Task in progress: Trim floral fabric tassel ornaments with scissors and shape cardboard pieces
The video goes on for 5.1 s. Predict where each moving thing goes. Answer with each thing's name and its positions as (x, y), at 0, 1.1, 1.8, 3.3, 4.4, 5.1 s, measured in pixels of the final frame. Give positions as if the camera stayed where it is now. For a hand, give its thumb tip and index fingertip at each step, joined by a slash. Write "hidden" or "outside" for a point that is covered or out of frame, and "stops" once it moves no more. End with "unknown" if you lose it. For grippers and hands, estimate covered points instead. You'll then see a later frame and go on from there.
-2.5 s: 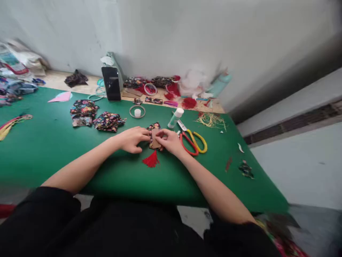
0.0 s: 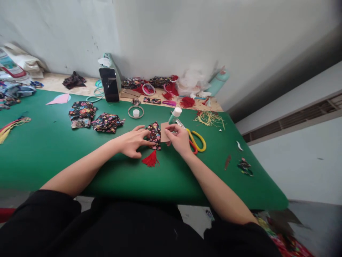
brown cardboard piece: (165, 133) (172, 132) (176, 133) stops
left hand: (140, 154)/(156, 145) (150, 156)/(160, 145) (147, 161)/(158, 146) (162, 164)/(156, 139) (150, 149)/(154, 147) (151, 141)/(153, 143)
right hand: (165, 130)/(166, 130) (168, 135)/(166, 133) (162, 151)/(159, 147) (151, 165)/(153, 138) (163, 149)/(158, 138) (158, 149)/(157, 140)

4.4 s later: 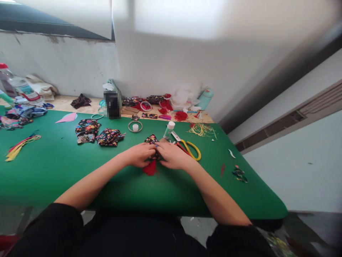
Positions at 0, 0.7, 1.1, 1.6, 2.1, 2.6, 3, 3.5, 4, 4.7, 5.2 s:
floral fabric ornament with red tassel: (153, 148) (153, 148) (153, 149) (152, 146) (154, 143) (155, 145) (154, 152) (158, 153) (157, 153) (160, 142) (159, 142)
left hand: (150, 160)/(153, 158) (150, 153)/(152, 154) (148, 148)/(151, 148) (150, 146)/(150, 146) (148, 148)/(152, 143) (155, 149)/(152, 148) (152, 142)/(151, 145) (150, 140)/(150, 144) (150, 140)/(148, 145) (148, 139)/(147, 142) (153, 143)/(150, 146)
right hand: (161, 160)/(156, 149) (157, 160)/(156, 151) (157, 158)/(156, 151) (156, 156)/(155, 154) (159, 145)/(158, 145) (156, 149)/(157, 140) (156, 153)/(153, 148) (159, 153)/(154, 151) (159, 153)/(158, 154) (163, 145)/(166, 133) (164, 141)/(167, 132)

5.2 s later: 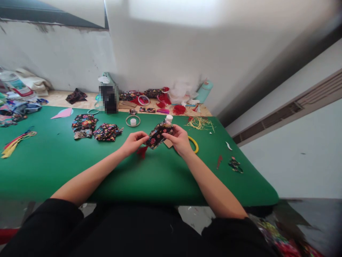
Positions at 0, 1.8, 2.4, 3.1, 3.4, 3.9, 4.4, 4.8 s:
floral fabric ornament with red tassel: (157, 136) (153, 145) (152, 146) (151, 147) (151, 148) (150, 148) (151, 144) (153, 140)
left hand: (151, 137)/(148, 140) (109, 94)/(99, 89) (111, 111)/(105, 111) (111, 111)/(106, 111) (107, 109)/(105, 109) (99, 101)/(95, 97) (146, 125)/(142, 118) (154, 139)/(150, 135)
right hand: (162, 135)/(165, 126) (153, 141)/(152, 136) (151, 142)/(151, 140) (150, 143)/(150, 139) (150, 143)/(150, 140) (150, 143)/(150, 140) (151, 140)/(151, 136) (154, 136)/(155, 132)

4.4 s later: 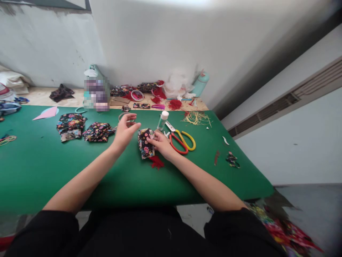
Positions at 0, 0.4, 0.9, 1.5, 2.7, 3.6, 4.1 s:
floral fabric ornament with red tassel: (146, 143) (149, 139) stops
left hand: (140, 124)/(136, 116) (149, 139)/(145, 134) (149, 140)/(145, 140) (149, 140)/(145, 140) (144, 133)/(142, 136) stops
right hand: (146, 140)/(146, 135) (149, 136)/(150, 131) (152, 134)/(153, 135) (152, 134)/(153, 136) (151, 137)/(152, 136) stops

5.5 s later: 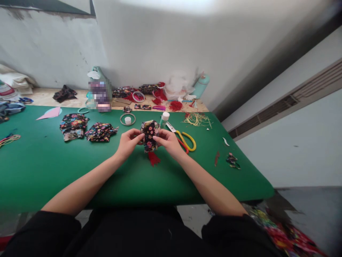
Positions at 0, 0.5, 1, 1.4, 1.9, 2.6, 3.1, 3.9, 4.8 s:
left hand: (147, 134)/(143, 136) (148, 135)/(144, 136) (144, 131)/(142, 132) (144, 132)/(143, 131) (147, 136)/(143, 134) (151, 141)/(148, 137) stops

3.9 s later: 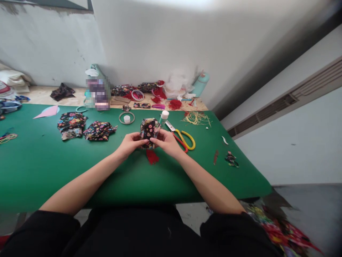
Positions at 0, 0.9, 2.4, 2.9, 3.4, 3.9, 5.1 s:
right hand: (149, 140)/(149, 133) (149, 140)/(149, 136) (148, 140)/(148, 135) (148, 140)/(148, 134) (148, 140)/(147, 132) (148, 140)/(148, 134) (157, 127)/(161, 119)

